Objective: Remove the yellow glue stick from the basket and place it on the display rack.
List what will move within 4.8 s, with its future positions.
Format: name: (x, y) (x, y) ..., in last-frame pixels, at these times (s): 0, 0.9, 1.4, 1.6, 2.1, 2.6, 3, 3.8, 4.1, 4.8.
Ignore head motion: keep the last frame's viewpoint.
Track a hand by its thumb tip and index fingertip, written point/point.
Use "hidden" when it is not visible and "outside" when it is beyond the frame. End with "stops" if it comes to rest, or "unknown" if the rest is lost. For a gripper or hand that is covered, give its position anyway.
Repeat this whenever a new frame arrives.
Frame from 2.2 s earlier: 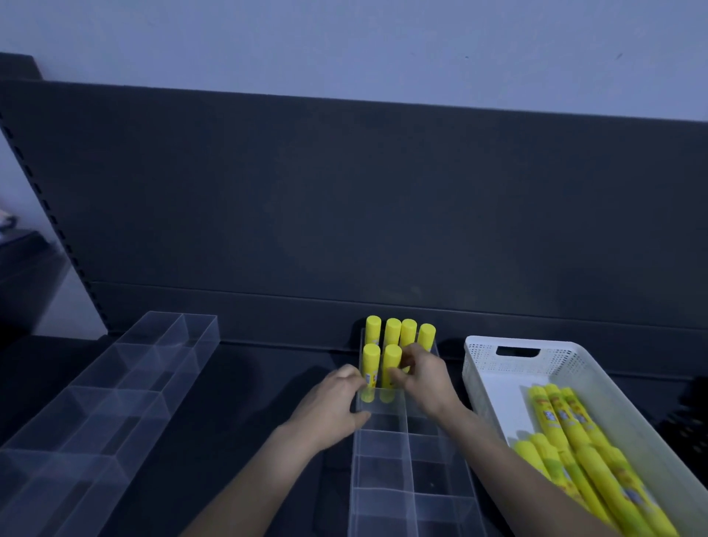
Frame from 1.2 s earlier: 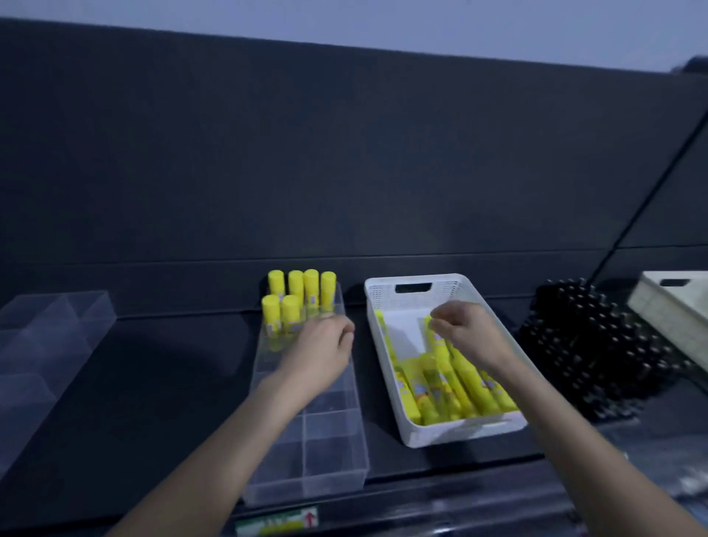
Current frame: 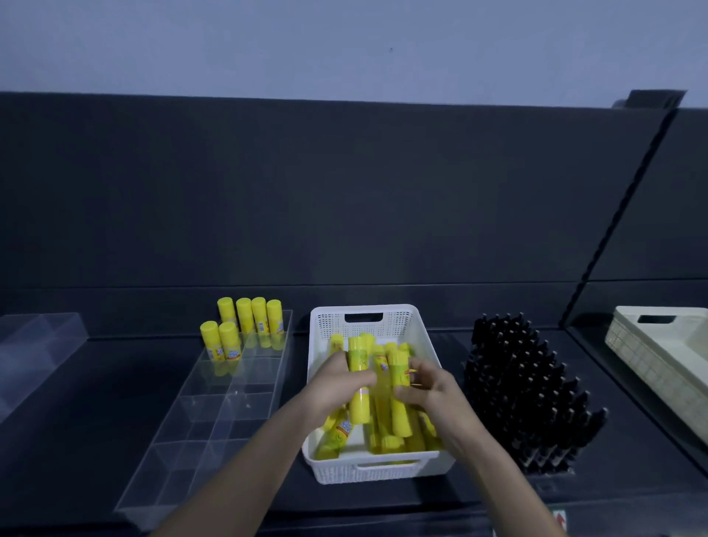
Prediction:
yellow glue stick: (399, 392) (243, 344) (226, 342) (226, 342) (226, 342) (226, 342) (226, 342) (226, 342) (226, 342) (256, 350)
yellow glue stick: (367, 360) (158, 360) (177, 349) (197, 336) (271, 340) (266, 330) (247, 334) (270, 322) stops
yellow glue stick: (358, 381) (124, 367) (142, 356) (161, 348) (171, 355) (172, 352) (183, 330) (176, 345) (180, 344) (252, 304)
left hand: (374, 382)/(376, 379) (171, 355)/(171, 351) (185, 348)/(190, 338) (208, 337)/(205, 328) (195, 338)/(204, 337) (196, 341)/(203, 332) (231, 315)/(224, 316) (197, 340)/(204, 332) (203, 338)/(210, 328) (258, 324)/(244, 313)
right hand: (388, 394)/(385, 371) (259, 343)/(264, 326) (243, 329)/(253, 318) (199, 357)/(197, 347) (286, 337)/(286, 319) (272, 330)/(274, 316) (236, 332)/(233, 309) (275, 323)/(278, 307) (279, 321)/(283, 304) (275, 322)/(271, 310)

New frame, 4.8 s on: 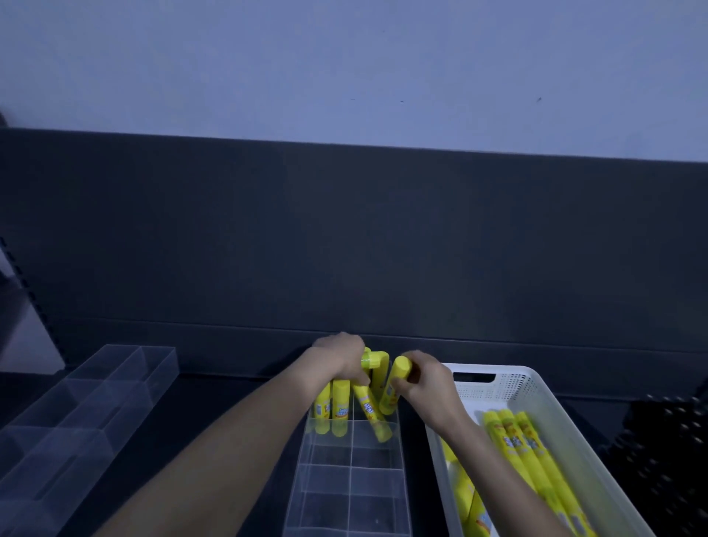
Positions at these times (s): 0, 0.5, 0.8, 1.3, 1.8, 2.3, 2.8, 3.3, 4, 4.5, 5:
yellow glue stick: (372, 412) (368, 400) (369, 406) (363, 406) (363, 397) stops
yellow glue stick: (395, 384) (389, 394) stops
yellow glue stick: (368, 360) (372, 357) (375, 369) (371, 369) (340, 370) (340, 417) (314, 434) (312, 437) (313, 430) stops
yellow glue stick: hidden hidden hidden hidden hidden hidden hidden hidden hidden (546, 515) (516, 459)
yellow glue stick: hidden hidden hidden hidden hidden hidden hidden hidden hidden (471, 513) (407, 447)
left hand: (370, 381)/(351, 366) (367, 386)/(358, 366) (371, 392)/(361, 373) (364, 394)/(356, 374) (358, 353)/(349, 368) (312, 441)/(304, 414) (305, 455)/(306, 435) (313, 465)/(309, 438) (478, 458)/(474, 449) (489, 520)/(464, 466) (443, 445)/(445, 448)
right hand: (395, 383)/(393, 370) (392, 385)/(389, 371) (390, 394)/(390, 390) (390, 393)/(393, 389) (346, 403)/(344, 388) (348, 412)/(354, 396) (326, 432)/(326, 424) (314, 444)/(324, 425) (542, 487)/(534, 477) (527, 487)/(544, 514) (513, 477)/(489, 447)

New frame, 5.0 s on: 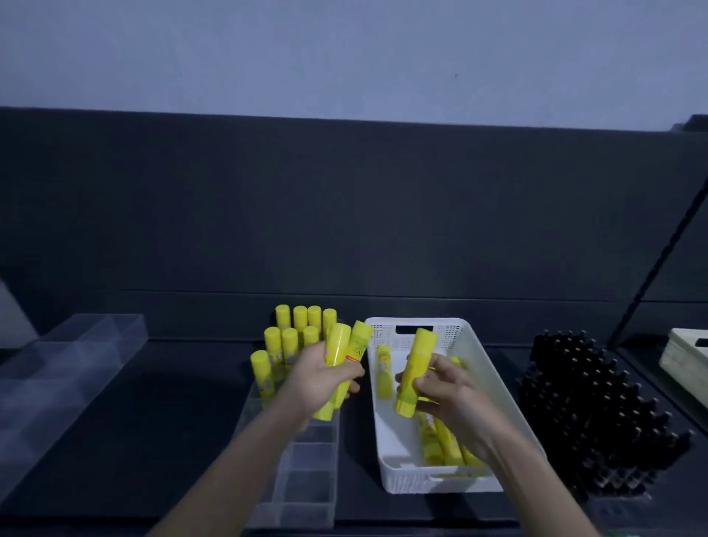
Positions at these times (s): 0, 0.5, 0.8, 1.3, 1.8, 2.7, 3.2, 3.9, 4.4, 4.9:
yellow glue stick: (415, 372) (305, 367) (291, 356) (282, 379) stops
yellow glue stick: (352, 361) (221, 383) (205, 389) (213, 393) (278, 377) (305, 379) stops
yellow glue stick: (331, 371) (197, 396) (182, 400) (191, 403) (252, 387) (247, 385) (268, 384) (323, 381) (323, 380) (325, 372)
left hand: (362, 369)/(361, 369) (237, 383)/(229, 381) (221, 387)/(212, 387) (227, 392)/(220, 385) (286, 383)/(282, 370) (256, 393)/(261, 368) (275, 387)/(276, 362) (281, 404)/(290, 383) (282, 403)/(290, 384) (347, 386)/(357, 376)
right hand: (411, 385)/(403, 371) (298, 373)/(304, 366) (290, 358)/(295, 347) (277, 380)/(291, 374) (278, 356)/(287, 368) (304, 382)/(311, 372) (308, 358)/(309, 350) (321, 370)/(329, 357) (324, 373)/(334, 358) (440, 382)/(442, 373)

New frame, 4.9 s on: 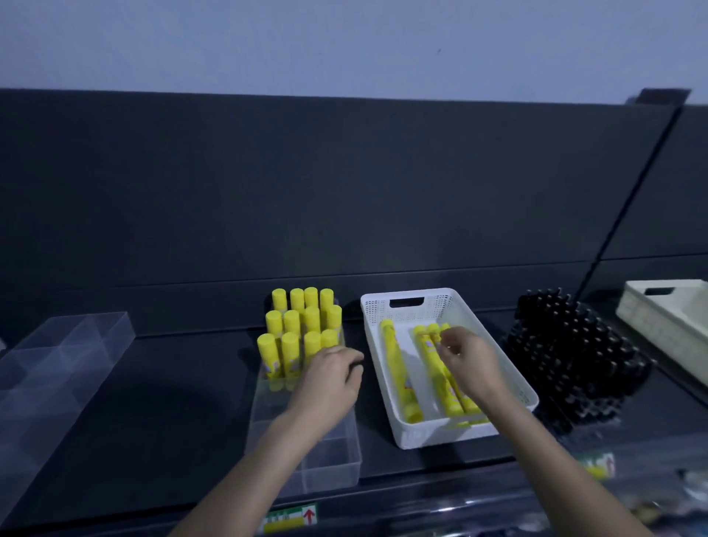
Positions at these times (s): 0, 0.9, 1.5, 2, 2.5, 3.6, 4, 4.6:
yellow glue stick: hidden (461, 388) (476, 352) (407, 354) (267, 388) (263, 394) stops
yellow glue stick: hidden (436, 397) (423, 351) (333, 358) (193, 397) (257, 385) (295, 374) (283, 391)
yellow glue stick: hidden (418, 388) (400, 349) (310, 365) (175, 401) (219, 399) (211, 401) (211, 404)
left hand: (358, 357)/(364, 347) (444, 399)/(432, 383) (429, 348)/(423, 338) (346, 356)/(336, 341) (209, 392)/(200, 389) (250, 389)/(246, 380) (228, 392)/(221, 394) (226, 405)/(222, 391)
right hand: (440, 345)/(440, 338) (453, 391)/(454, 376) (455, 351)/(452, 334) (391, 340)/(389, 341) (265, 379)/(271, 370) (260, 356)/(266, 364) (297, 372)/(306, 354) (284, 389)/(287, 368)

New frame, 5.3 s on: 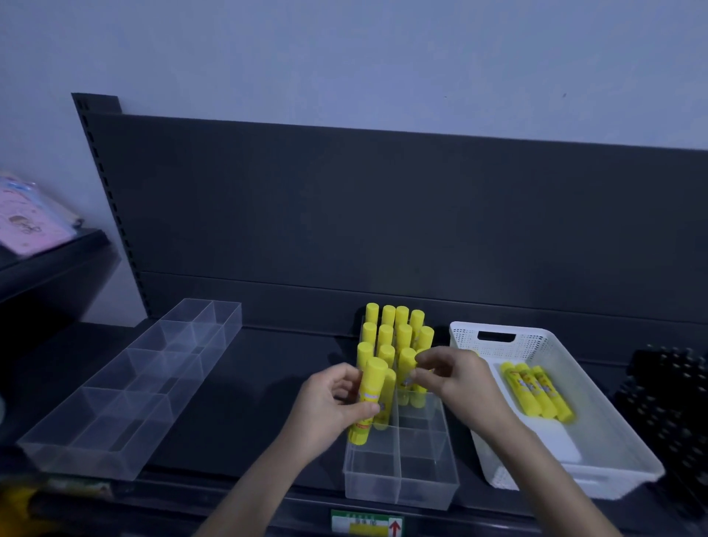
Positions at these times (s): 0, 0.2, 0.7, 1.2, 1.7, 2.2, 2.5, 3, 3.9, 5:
yellow glue stick: (367, 401) (370, 399) (351, 405) (401, 406) (409, 406) (412, 398) stops
yellow glue stick: (520, 390) (520, 390) (520, 390) (520, 390) (520, 390) (520, 390) (520, 390) (520, 390) (545, 382) (431, 411)
yellow glue stick: (487, 406) (487, 406) (487, 406) (487, 406) (487, 406) (487, 406) (487, 406) (490, 390) (505, 371) (355, 402)
yellow glue stick: (472, 368) (472, 368) (472, 368) (472, 368) (472, 368) (472, 368) (472, 368) (472, 368) (501, 345) (338, 385)
left hand: (381, 408)/(374, 388) (382, 404)/(379, 386) (365, 408)/(363, 389) (403, 416)/(402, 395) (376, 414)/(380, 415) (398, 406)/(402, 413) (493, 401)/(497, 404) (493, 406)/(496, 392) (509, 371)/(512, 367) (362, 415)/(358, 398)
right hand: (407, 369)/(413, 356) (399, 378)/(400, 357) (380, 395)/(383, 369) (397, 384)/(401, 383) (405, 393)/(409, 384) (452, 398)/(458, 378) (561, 417)/(557, 411) (571, 403)/(555, 403) (543, 393)/(541, 386) (438, 406)/(434, 388)

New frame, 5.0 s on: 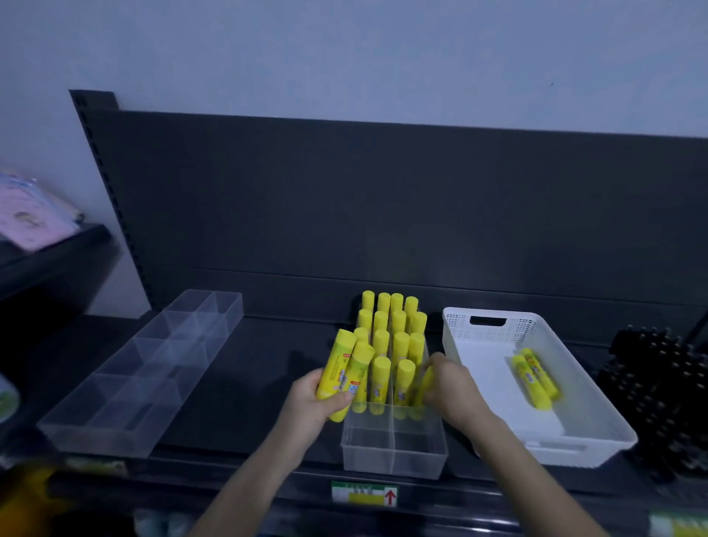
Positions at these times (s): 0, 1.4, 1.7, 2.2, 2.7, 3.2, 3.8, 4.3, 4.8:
yellow glue stick: (352, 382) (352, 389) (385, 399) (365, 412) (355, 413) (351, 436) (354, 418) (353, 417) (365, 411)
yellow glue stick: (335, 367) (334, 376) (310, 372) (303, 383) (294, 400) (351, 398) (376, 415) (375, 418) (383, 402)
left hand: (358, 393)/(354, 378) (354, 402)/(354, 380) (323, 391)/(321, 386) (296, 399)/(300, 392) (291, 410)/(286, 398) (362, 407)/(353, 373) (363, 412)/(364, 400) (365, 421)/(368, 397) (467, 376)/(465, 361)
right hand: (430, 385)/(426, 368) (348, 385)/(355, 386) (374, 379)/(377, 391) (362, 412)/(363, 390) (347, 416)/(364, 408) (354, 422)/(355, 386) (367, 411)/(377, 404) (367, 420)/(383, 426) (519, 405)/(515, 386)

